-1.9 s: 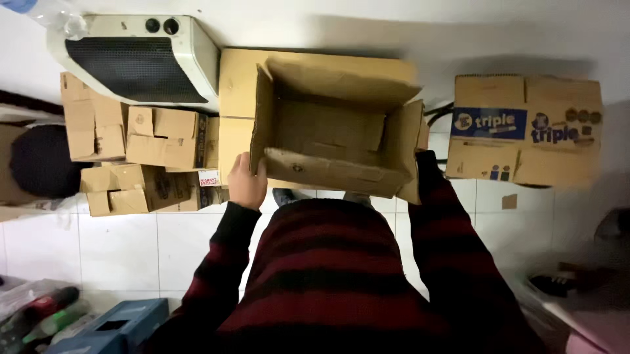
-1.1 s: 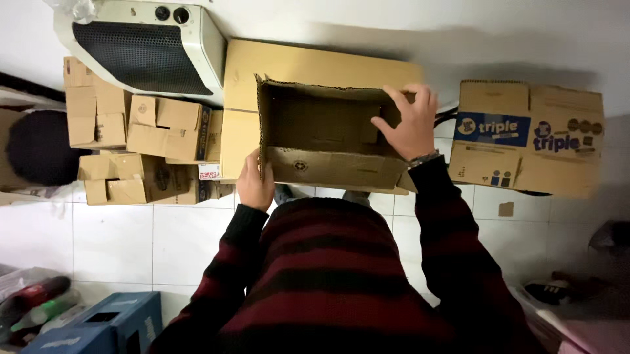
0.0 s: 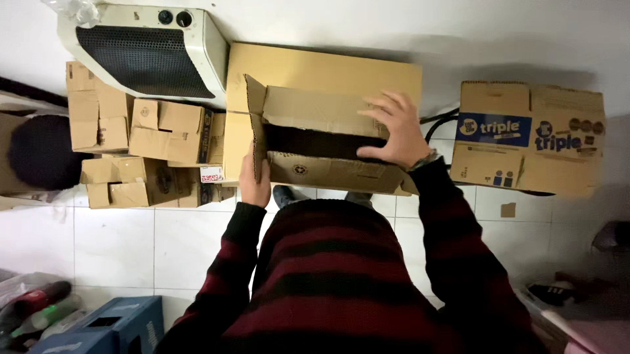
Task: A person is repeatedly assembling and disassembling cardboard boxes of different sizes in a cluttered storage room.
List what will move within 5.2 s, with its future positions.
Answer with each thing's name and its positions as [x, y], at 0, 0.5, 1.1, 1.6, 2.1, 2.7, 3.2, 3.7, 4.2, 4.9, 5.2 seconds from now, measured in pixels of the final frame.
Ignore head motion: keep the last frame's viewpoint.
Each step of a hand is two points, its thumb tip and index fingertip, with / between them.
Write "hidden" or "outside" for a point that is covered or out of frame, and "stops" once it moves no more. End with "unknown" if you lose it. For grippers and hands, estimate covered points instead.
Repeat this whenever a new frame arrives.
plain brown cardboard box: [331, 138] [329, 142] [325, 145] [323, 147] [334, 148] [329, 147] [321, 135] [321, 139] [322, 134] [334, 139] [342, 131]
left hand: [262, 162]/[252, 139] [272, 165]/[267, 141] [263, 165]/[252, 147] [264, 166]/[260, 152] [268, 173]/[265, 142] [294, 188]/[276, 144] [304, 131]/[282, 93] [282, 140]/[286, 109] [300, 144]/[306, 125] [291, 145]/[253, 133] [307, 158]/[271, 148]
right hand: [352, 145]/[362, 109] [363, 144]/[354, 113] [365, 145]/[385, 114] [356, 164]/[353, 141] [405, 130]/[428, 102] [338, 166]/[373, 134] [304, 115]/[299, 100] [309, 110]/[312, 93] [313, 101]/[308, 81] [353, 148]/[395, 128] [378, 136]/[372, 112]

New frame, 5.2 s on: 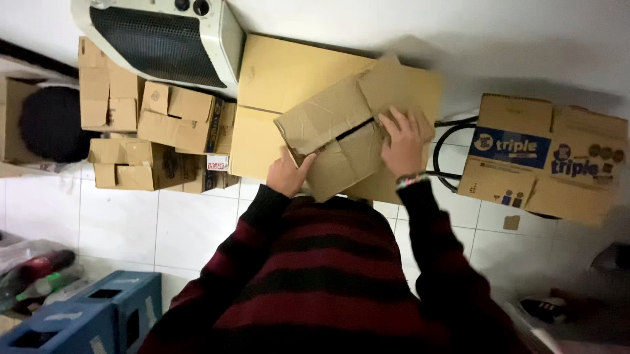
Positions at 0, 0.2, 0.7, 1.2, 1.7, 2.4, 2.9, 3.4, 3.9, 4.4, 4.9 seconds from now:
plain brown cardboard box: [352, 129] [357, 117] [367, 122] [350, 125] [352, 132] [353, 135] [355, 144] [353, 141] [353, 137] [334, 149] [181, 154]
left hand: [314, 153]/[279, 140] [309, 149]/[292, 149] [325, 163]/[313, 149] [307, 74]/[285, 37] [309, 83]/[326, 58] [300, 117]/[300, 103] [300, 120]/[282, 112] [287, 121]/[293, 122] [288, 125]/[288, 126] [267, 152]/[267, 147] [140, 177]/[157, 170]
right hand: [389, 137]/[385, 112] [391, 106]/[381, 110] [376, 93]/[420, 91] [330, 109]/[348, 70] [334, 93]/[343, 72] [334, 100]/[331, 88] [415, 164]/[432, 154] [412, 159]/[408, 147] [427, 153]/[412, 144] [397, 155]/[395, 145] [242, 155]/[235, 157]

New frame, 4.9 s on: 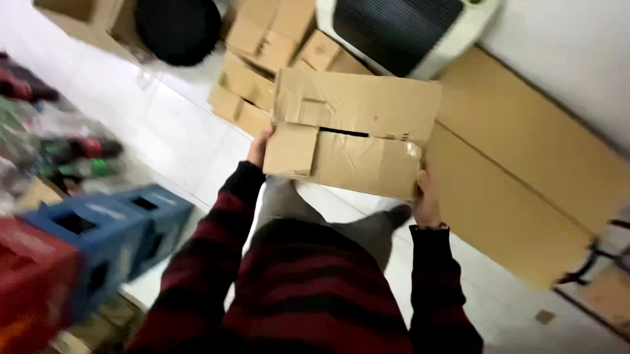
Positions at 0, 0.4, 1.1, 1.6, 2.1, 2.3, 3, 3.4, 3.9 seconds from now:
plain brown cardboard box: [349, 133] [253, 53] [268, 19] [259, 9] outside stops
left hand: [274, 128]/[282, 125] [208, 96]/[227, 99] [266, 62]/[259, 70] [263, 50]/[255, 50] [264, 79]/[261, 82] [278, 108]/[277, 107] [363, 194]/[354, 188] [367, 188]/[355, 182] [381, 177]/[369, 170]
right hand: [420, 167]/[407, 163] [315, 132]/[324, 131] [304, 184]/[313, 183] [299, 177]/[310, 178] [301, 181]/[312, 179] [307, 186]/[316, 185] [421, 249]/[421, 247] [446, 249]/[446, 246] [488, 260]/[486, 259]

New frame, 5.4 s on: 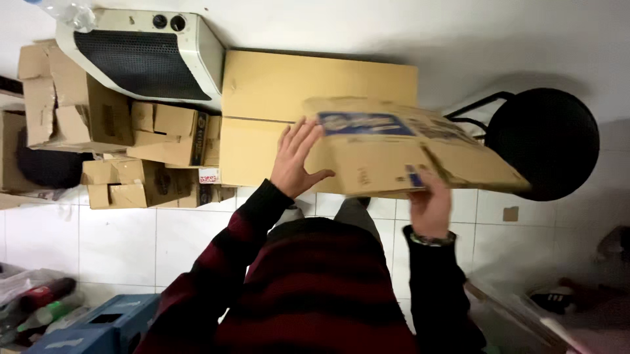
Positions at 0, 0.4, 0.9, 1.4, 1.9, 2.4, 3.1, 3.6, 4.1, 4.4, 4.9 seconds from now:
cardboard box with blue 'triple' label: [406, 146] [344, 134] [333, 149] [323, 121] [317, 146] [323, 128] [324, 149] [323, 141] [338, 142] [333, 142] [327, 139]
left hand: [335, 173]/[316, 122] [247, 138]/[254, 133] [257, 150]/[235, 100] [212, 119]/[225, 110] [278, 127]/[258, 111] [249, 164]/[245, 132] [299, 229]/[307, 158] [292, 157]/[276, 143] [324, 158]/[307, 148] [312, 152]/[301, 149] [322, 142]/[293, 111]
right hand: [424, 172]/[429, 163] [447, 152]/[469, 152] [387, 149]/[419, 124] [373, 151]/[408, 120] [347, 133]/[362, 115] [390, 78]/[391, 72] [360, 92]/[369, 82] [351, 135]/[355, 116] [340, 151]/[355, 113] [328, 151]/[342, 110] [323, 141]/[332, 114]

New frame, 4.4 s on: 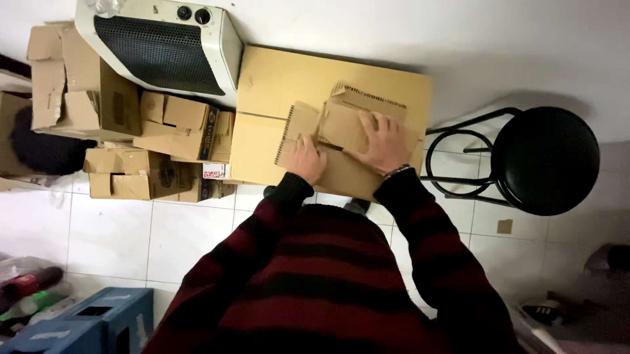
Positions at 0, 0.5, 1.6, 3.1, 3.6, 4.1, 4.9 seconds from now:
left hand: [325, 151]/[314, 147] [336, 142]/[310, 109] [314, 122]/[300, 105] [331, 163]/[317, 169] [343, 121]/[338, 85] [347, 99]/[333, 86] [290, 105]/[271, 95]
right hand: [343, 151]/[360, 112] [339, 141]/[349, 115] [409, 134]/[431, 130] [343, 122]/[358, 81] [342, 125]/[347, 81] [345, 128]/[352, 90] [390, 133]/[388, 131]

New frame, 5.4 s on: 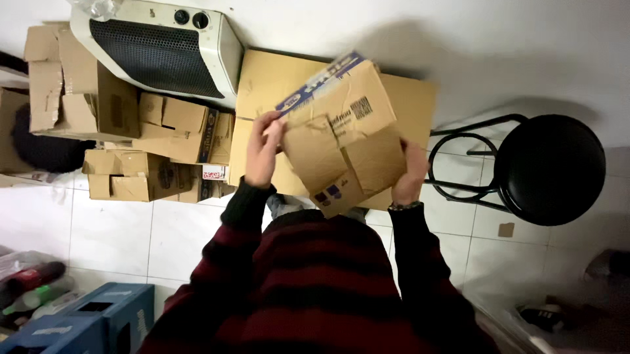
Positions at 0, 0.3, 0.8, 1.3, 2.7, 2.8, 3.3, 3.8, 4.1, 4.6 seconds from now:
cardboard box with blue 'triple' label: [341, 138] [343, 123] [339, 127] [323, 133] [322, 141] [324, 141] [312, 143] stops
left hand: [280, 121]/[279, 113] [280, 160]/[270, 155] [279, 127]/[269, 115] [304, 152]/[265, 116] [314, 152]/[297, 117] [309, 153]/[298, 117] [296, 138]/[288, 112] [281, 144]/[283, 123] [295, 146]/[290, 127] [305, 181]/[283, 128]
right hand: [408, 141]/[394, 132] [441, 133]/[412, 125] [395, 183]/[393, 159] [347, 146]/[373, 104] [334, 129]/[339, 104] [330, 135]/[330, 118] [303, 139]/[298, 99] [303, 121]/[305, 106] [300, 126]/[303, 109] [314, 126]/[330, 104]

